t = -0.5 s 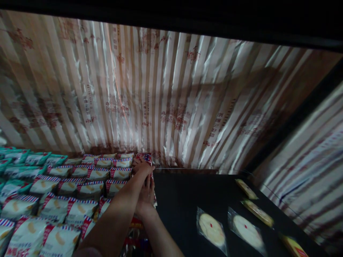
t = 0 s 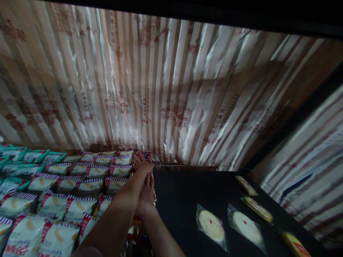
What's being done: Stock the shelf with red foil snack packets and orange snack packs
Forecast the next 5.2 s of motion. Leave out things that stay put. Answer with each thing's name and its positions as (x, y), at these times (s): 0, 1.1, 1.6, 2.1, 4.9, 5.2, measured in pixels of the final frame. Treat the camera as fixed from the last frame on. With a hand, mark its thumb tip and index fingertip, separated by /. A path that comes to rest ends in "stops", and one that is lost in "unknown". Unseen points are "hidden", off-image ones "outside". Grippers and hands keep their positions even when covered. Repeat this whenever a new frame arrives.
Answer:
right hand: (129, 190)/(134, 174) (129, 186)/(134, 171) (145, 178)/(146, 169) (176, 216)/(167, 208) outside outside

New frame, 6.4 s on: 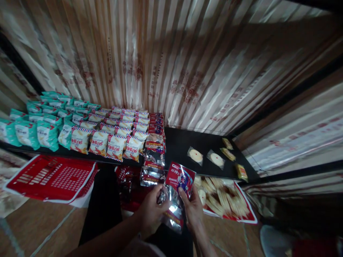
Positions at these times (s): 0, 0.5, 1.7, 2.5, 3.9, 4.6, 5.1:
red foil snack packet: (176, 195) (162, 170) (155, 156) (155, 157) (155, 156) (155, 159) (156, 159)
left hand: (171, 203)/(169, 190) (155, 181)/(152, 167) (147, 172)/(146, 161) (148, 172)/(148, 162) (148, 171)/(148, 162) (149, 171)/(147, 161) (150, 172)/(150, 165)
right hand: (180, 187)/(184, 180) (167, 163)/(176, 154) (160, 154)/(162, 147) (161, 155)/(164, 148) (152, 147)/(153, 139) (163, 153)/(165, 146) (167, 165)/(168, 159)

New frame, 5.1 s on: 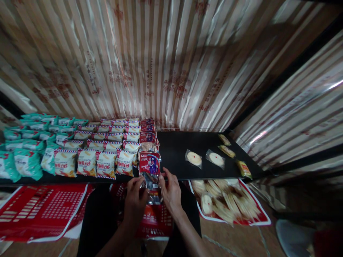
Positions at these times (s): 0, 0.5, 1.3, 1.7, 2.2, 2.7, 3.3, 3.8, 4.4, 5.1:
red foil snack packet: (150, 171) (151, 171) (149, 173) (149, 179) (152, 184) (156, 187) (158, 190) (159, 191) (164, 182) (151, 152)
left hand: (144, 188)/(144, 179) (146, 186)/(146, 178) (145, 184)/(144, 175) (144, 185)/(146, 178) (145, 185)/(147, 178) (146, 187)/(144, 177) (151, 189)/(150, 193) (151, 183)/(150, 189) (156, 188)/(150, 174) (145, 165)/(146, 159)
right hand: (162, 177)/(163, 169) (162, 174)/(162, 167) (152, 170)/(152, 162) (153, 172)/(153, 163) (158, 175)/(161, 165) (161, 181)/(162, 175) (166, 185)/(163, 182) (163, 189)/(162, 180) (168, 175)/(169, 169) (154, 149)/(159, 137)

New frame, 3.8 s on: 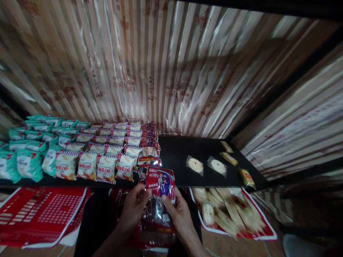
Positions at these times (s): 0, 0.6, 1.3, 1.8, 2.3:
red foil snack packet: (159, 198) (165, 189) (154, 158) (151, 161) (150, 162)
left hand: (152, 189)/(150, 196) (157, 195)/(151, 180) (146, 170)/(147, 163) (145, 173)/(145, 166) (145, 176)/(144, 169)
right hand: (163, 196)/(163, 186) (169, 182)/(170, 175) (155, 153)/(161, 142) (154, 155)/(154, 148) (153, 156)/(153, 149)

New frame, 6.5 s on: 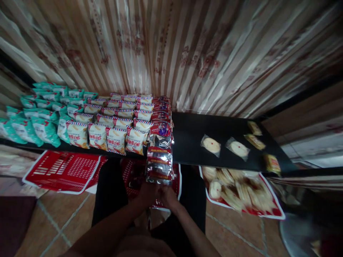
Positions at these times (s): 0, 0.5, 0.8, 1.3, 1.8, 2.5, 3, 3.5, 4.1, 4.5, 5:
red foil snack packet: hidden (157, 211) (149, 187) (185, 176) (190, 181) (178, 186) (174, 172) (174, 170) (169, 166) (172, 159) (194, 150)
right hand: (154, 195)/(155, 196) (158, 210)/(155, 214) (164, 207)/(158, 202) (188, 206)/(185, 189) (179, 217)/(192, 196) (190, 187)/(189, 177) (183, 173)/(182, 169) (182, 174)/(183, 163) (178, 169)/(180, 158) (182, 160)/(185, 153) (204, 152)/(207, 150)

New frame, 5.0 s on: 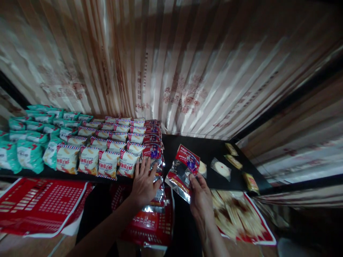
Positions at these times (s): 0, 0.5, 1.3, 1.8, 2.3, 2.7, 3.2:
red foil snack packet: (153, 160) (150, 163) (153, 182) (153, 179) stops
red foil snack packet: (182, 173) (171, 165) (154, 155) (151, 155) stops
left hand: (160, 179)/(158, 164) (160, 187)/(156, 177) (161, 197)/(159, 179) (161, 197)/(158, 180) (161, 196)/(158, 180) (161, 196)/(158, 180) (157, 193)/(157, 179)
right hand: (190, 174)/(193, 172) (179, 166)/(181, 162) (160, 153)/(162, 147) (157, 154)/(161, 143) (160, 154)/(158, 148) stops

